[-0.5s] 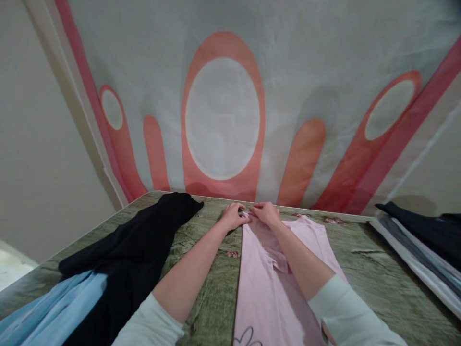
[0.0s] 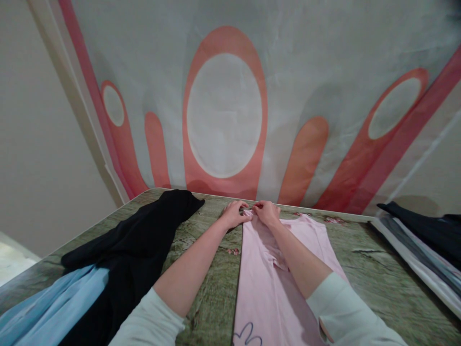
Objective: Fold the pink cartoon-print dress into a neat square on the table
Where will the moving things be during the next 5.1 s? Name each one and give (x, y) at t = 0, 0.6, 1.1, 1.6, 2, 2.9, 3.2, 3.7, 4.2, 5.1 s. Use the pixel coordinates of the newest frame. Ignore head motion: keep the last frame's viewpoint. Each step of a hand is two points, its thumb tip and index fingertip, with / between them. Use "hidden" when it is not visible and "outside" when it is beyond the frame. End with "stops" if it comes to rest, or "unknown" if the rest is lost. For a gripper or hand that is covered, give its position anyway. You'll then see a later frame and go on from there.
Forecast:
left hand: (249, 219)/(248, 207) (250, 216)/(247, 214) (252, 217)/(248, 215) (253, 216)/(250, 216) (254, 216)/(249, 214) (247, 211)/(245, 212) (250, 211)/(244, 212) (248, 211)/(243, 211) (249, 220)/(250, 219) (254, 223)/(250, 213)
right hand: (255, 206)/(254, 207) (253, 210)/(254, 210) (254, 209)/(254, 210) (254, 209)/(254, 209) (254, 209)/(253, 209) (253, 209)/(253, 209) (255, 207)/(254, 206) (254, 216)/(258, 219) (255, 216)/(255, 218) (283, 223)/(289, 227)

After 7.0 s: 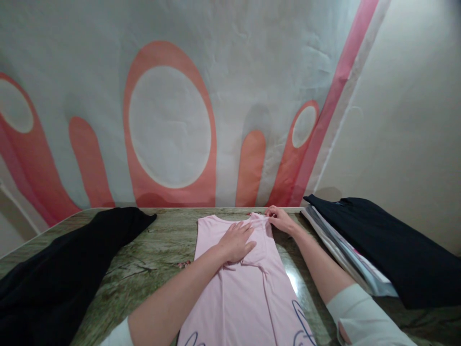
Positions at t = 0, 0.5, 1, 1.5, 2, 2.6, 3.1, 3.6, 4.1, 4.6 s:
left hand: (256, 244)/(257, 230) (256, 244)/(256, 229) (252, 224)/(252, 221) (258, 216)/(256, 216) (254, 217)/(256, 214) (259, 217)/(258, 217) (253, 228)/(247, 228) (245, 227)/(243, 226) (245, 225)/(245, 224) (240, 230)/(244, 224)

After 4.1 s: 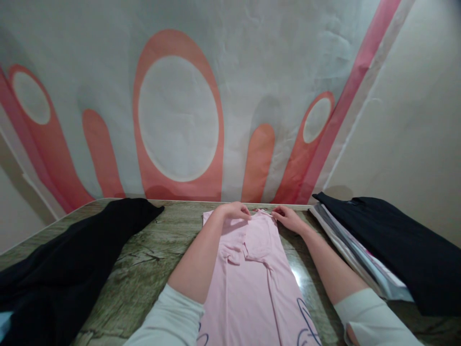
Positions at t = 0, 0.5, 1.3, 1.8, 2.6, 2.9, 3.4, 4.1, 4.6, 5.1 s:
left hand: (250, 219)/(250, 219) (246, 224)/(249, 219) (239, 223)/(240, 219) (277, 229)/(271, 216) (272, 228)/(264, 218) (277, 230)/(265, 217) (277, 230)/(267, 218) (279, 230)/(274, 220) (279, 230)/(274, 220) (265, 226)/(265, 222)
right hand: (273, 214)/(273, 214) (273, 215)/(272, 214) (259, 226)/(261, 212) (274, 216)/(269, 212) (265, 213)/(266, 215) (266, 210)/(268, 211) (275, 206)/(278, 209) (279, 215)/(281, 221) (278, 217)/(281, 218) (278, 216)/(278, 217)

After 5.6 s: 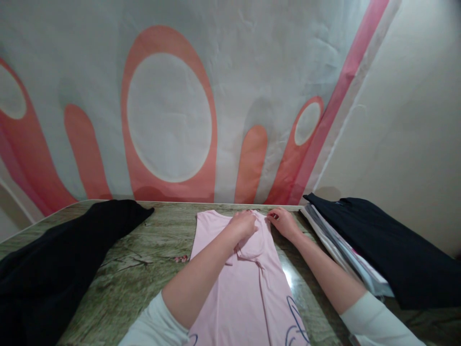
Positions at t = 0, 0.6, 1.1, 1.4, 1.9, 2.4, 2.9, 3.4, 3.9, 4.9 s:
left hand: (257, 228)/(255, 223) (232, 219)/(238, 216) (200, 209)/(200, 213) (201, 215)/(203, 212) (199, 211)/(202, 209) (213, 219)/(214, 221) (205, 218)/(208, 218) (201, 216)/(198, 217) (204, 215)/(205, 213) (227, 230)/(230, 219)
right hand: (269, 217)/(267, 218) (261, 226)/(256, 215) (254, 221)/(249, 212) (210, 252)/(205, 236) (216, 240)/(209, 240) (238, 226)/(238, 221) (237, 226)/(237, 228) (238, 223)/(239, 229) (240, 223)/(238, 220) (236, 252)/(233, 249)

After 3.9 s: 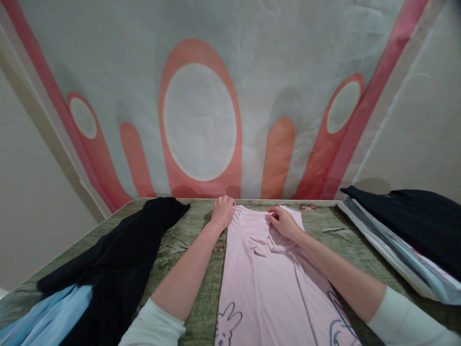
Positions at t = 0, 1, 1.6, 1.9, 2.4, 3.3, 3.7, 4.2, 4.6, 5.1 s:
pink cartoon-print dress: (273, 279) (265, 275) (265, 274) (265, 274) (265, 272) (266, 272) (264, 272) (264, 270) stops
left hand: (235, 208)/(235, 206) (258, 222)/(260, 212) (257, 222)/(259, 213) (257, 223)/(259, 213) (245, 212)/(250, 209) (223, 207)/(226, 204) (221, 205)/(223, 203) (224, 206)/(221, 210) (221, 206)/(219, 209) (259, 222)/(263, 215)
right hand: (270, 216)/(268, 213) (269, 243)/(266, 240) (269, 244)/(266, 244) (271, 242)/(268, 243) (272, 236)/(270, 239) (259, 213)/(257, 208) (260, 212)/(258, 209) (260, 212)/(259, 209) (261, 211)/(259, 209) (268, 205)/(266, 204)

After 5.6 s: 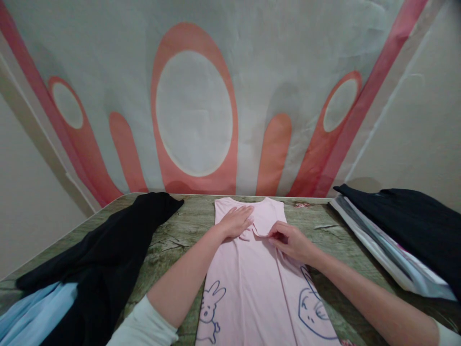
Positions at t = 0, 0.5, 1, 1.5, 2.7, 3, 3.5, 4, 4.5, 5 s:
left hand: (254, 220)/(256, 210) (253, 220)/(256, 209) (254, 220)/(256, 209) (255, 222)/(255, 209) (255, 226)/(254, 228) (255, 229)/(256, 229) (253, 228)/(258, 229) (255, 226)/(258, 230) (266, 232)/(274, 232) (267, 233)/(274, 233)

